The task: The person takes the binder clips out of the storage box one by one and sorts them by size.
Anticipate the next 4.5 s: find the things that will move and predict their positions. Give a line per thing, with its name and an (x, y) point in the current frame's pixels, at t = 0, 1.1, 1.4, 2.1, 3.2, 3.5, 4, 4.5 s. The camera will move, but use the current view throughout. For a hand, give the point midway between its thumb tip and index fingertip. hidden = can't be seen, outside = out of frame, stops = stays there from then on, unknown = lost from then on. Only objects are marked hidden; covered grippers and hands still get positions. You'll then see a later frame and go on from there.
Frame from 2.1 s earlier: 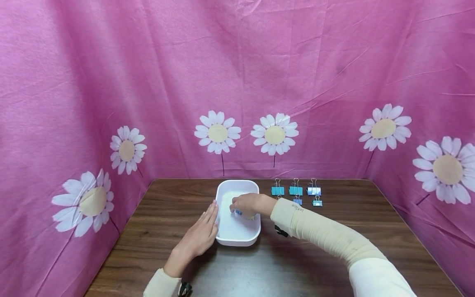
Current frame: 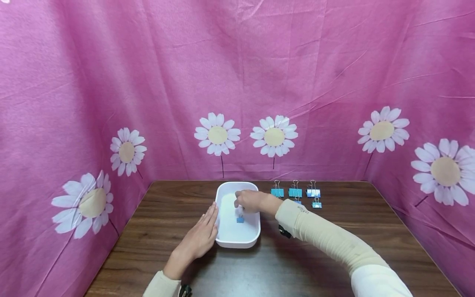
small yellow binder clip: hidden (246, 205) (250, 205) (265, 202) (292, 203) (298, 205) (301, 209) (299, 218)
right hand: (245, 211) (250, 204) (254, 204) (270, 201) (299, 203) (305, 204) (310, 210) (309, 218)

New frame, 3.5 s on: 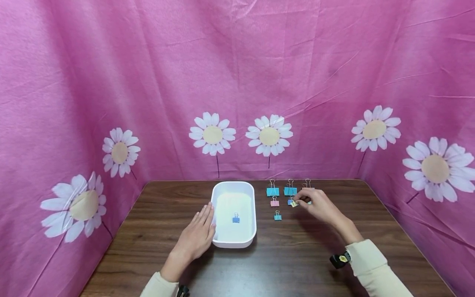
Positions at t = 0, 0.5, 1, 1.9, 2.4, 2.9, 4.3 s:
small yellow binder clip: (294, 204) (297, 208) (294, 217) stops
right hand: (301, 203) (306, 209) (304, 217) (301, 215) (289, 201) (261, 197) (235, 222)

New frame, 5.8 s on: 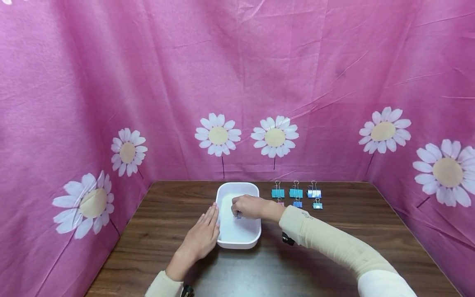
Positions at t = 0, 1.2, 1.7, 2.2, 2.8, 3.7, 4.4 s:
small blue binder clip: (238, 216) (246, 206) (258, 202) (271, 199) (285, 202) (304, 208) (313, 214)
right hand: (242, 218) (250, 207) (262, 204) (277, 200) (292, 202) (314, 209) (323, 213)

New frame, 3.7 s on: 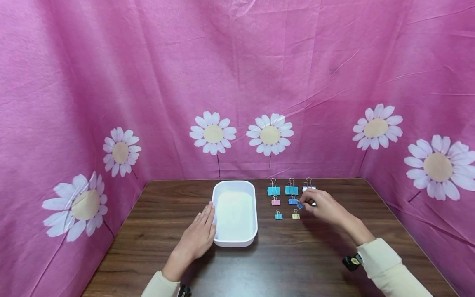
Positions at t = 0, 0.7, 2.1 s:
small blue binder clip: (300, 205) (309, 211) (316, 217)
right hand: (309, 206) (318, 210) (326, 219)

